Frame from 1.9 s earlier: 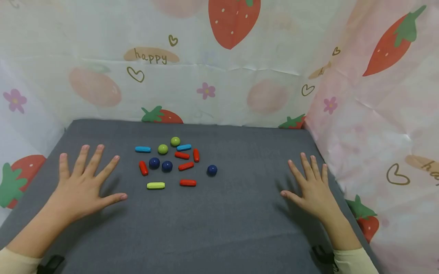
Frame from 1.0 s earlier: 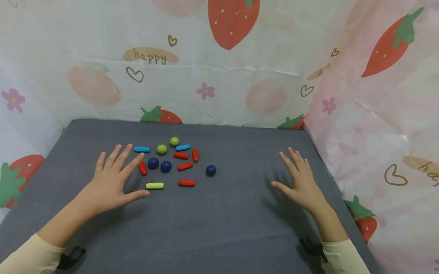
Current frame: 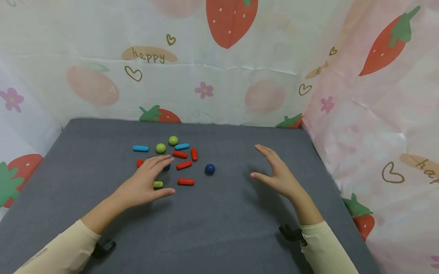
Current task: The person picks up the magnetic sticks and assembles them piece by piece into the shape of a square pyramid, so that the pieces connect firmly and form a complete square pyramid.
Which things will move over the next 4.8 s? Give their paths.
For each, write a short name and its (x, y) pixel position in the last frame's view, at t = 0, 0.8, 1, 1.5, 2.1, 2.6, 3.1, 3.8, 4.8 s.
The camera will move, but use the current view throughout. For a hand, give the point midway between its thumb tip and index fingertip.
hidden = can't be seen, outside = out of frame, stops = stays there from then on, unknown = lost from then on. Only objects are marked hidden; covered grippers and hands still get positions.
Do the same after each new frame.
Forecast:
red magnetic stick: (186, 182) (186, 182) (186, 182) (186, 182) (186, 182) (186, 181) (188, 177) (201, 173) (202, 174)
left hand: (175, 172) (185, 175) (186, 176) (186, 177) (187, 180) (186, 180) (189, 176) (200, 172) (200, 173)
right hand: (249, 160) (230, 159) (225, 160) (216, 162) (209, 165) (207, 166) (208, 167) (211, 170) (211, 170)

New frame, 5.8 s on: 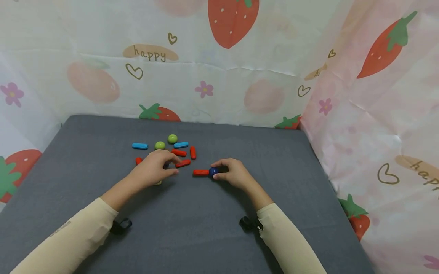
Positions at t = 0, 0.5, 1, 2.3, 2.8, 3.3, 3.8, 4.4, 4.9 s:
dark blue magnetic ball: (213, 173) (214, 173) (215, 174) (215, 174) (215, 174) (215, 174) (215, 174) (218, 177) (218, 181)
dark blue magnetic ball: (166, 165) (166, 165) (164, 163) (170, 161) (180, 171) (190, 174) (191, 174) (193, 174) (196, 172)
left hand: (180, 165) (167, 161) (167, 160) (173, 161) (183, 168) (191, 172) (192, 173) (194, 171) (197, 169)
right hand: (210, 169) (211, 170) (212, 170) (212, 170) (212, 170) (212, 170) (212, 170) (214, 174) (216, 177)

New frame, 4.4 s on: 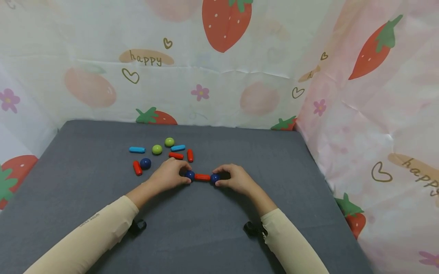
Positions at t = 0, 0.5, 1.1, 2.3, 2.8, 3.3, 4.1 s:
red magnetic stick: (202, 177) (204, 179) (205, 180) (208, 181) stops
dark blue magnetic ball: (215, 179) (216, 183) (215, 188) (209, 193) stops
dark blue magnetic ball: (190, 176) (192, 174) (197, 171) (206, 170) stops
left hand: (191, 174) (194, 172) (198, 169) (205, 167) stops
right hand: (212, 176) (213, 179) (213, 184) (210, 188) (210, 185) (211, 168) (207, 166)

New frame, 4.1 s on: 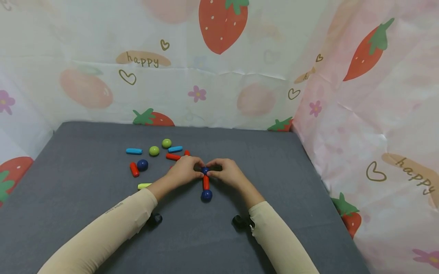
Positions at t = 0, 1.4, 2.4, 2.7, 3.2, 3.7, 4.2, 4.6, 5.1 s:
yellow-green magnetic stick: hidden (148, 186) (148, 186) (147, 186) (150, 184) (162, 173) (177, 169) (185, 169) (192, 172)
left hand: (204, 169) (169, 169) (149, 182) (149, 184) (151, 182) (162, 172) (176, 168) (184, 168) (191, 170)

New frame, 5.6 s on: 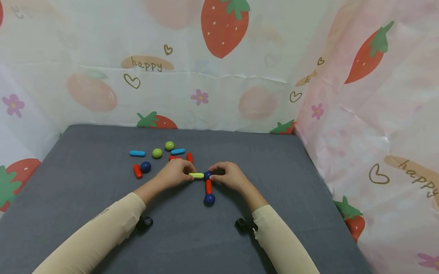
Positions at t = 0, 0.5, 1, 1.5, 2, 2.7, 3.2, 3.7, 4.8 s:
left hand: (195, 174) (194, 174) (195, 174) (194, 174) (190, 173) (177, 167) (162, 163) (151, 161) (153, 162)

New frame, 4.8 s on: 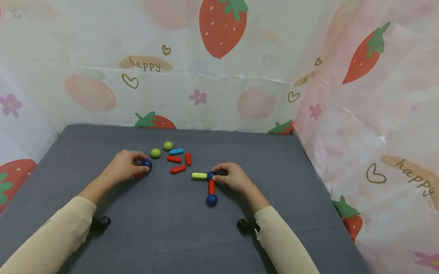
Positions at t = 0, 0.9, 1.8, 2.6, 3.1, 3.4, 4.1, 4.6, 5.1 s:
red magnetic stick: (212, 187) (212, 187) (212, 187) (212, 187) (213, 191) (211, 195) (201, 199) (197, 199) (196, 200)
dark blue magnetic ball: (212, 200) (212, 200) (212, 200) (212, 200) (211, 204) (204, 207) (187, 203) (183, 200) (182, 200)
dark blue magnetic ball: (211, 176) (211, 176) (211, 176) (211, 176) (215, 179) (216, 184) (213, 196) (211, 198) (210, 200)
yellow-green magnetic stick: (200, 175) (200, 175) (200, 175) (200, 175) (203, 178) (206, 179) (209, 184) stops
dark blue magnetic ball: (147, 165) (165, 164) (184, 173) (187, 176) (191, 175) (195, 173) (206, 173) (210, 175) (211, 176)
left hand: (152, 162) (168, 163) (186, 170) (188, 174) (192, 173) (196, 171) (205, 171) (208, 172) (209, 173)
right hand: (210, 172) (210, 172) (210, 172) (210, 172) (213, 176) (215, 181) (212, 190) (211, 192) (215, 176)

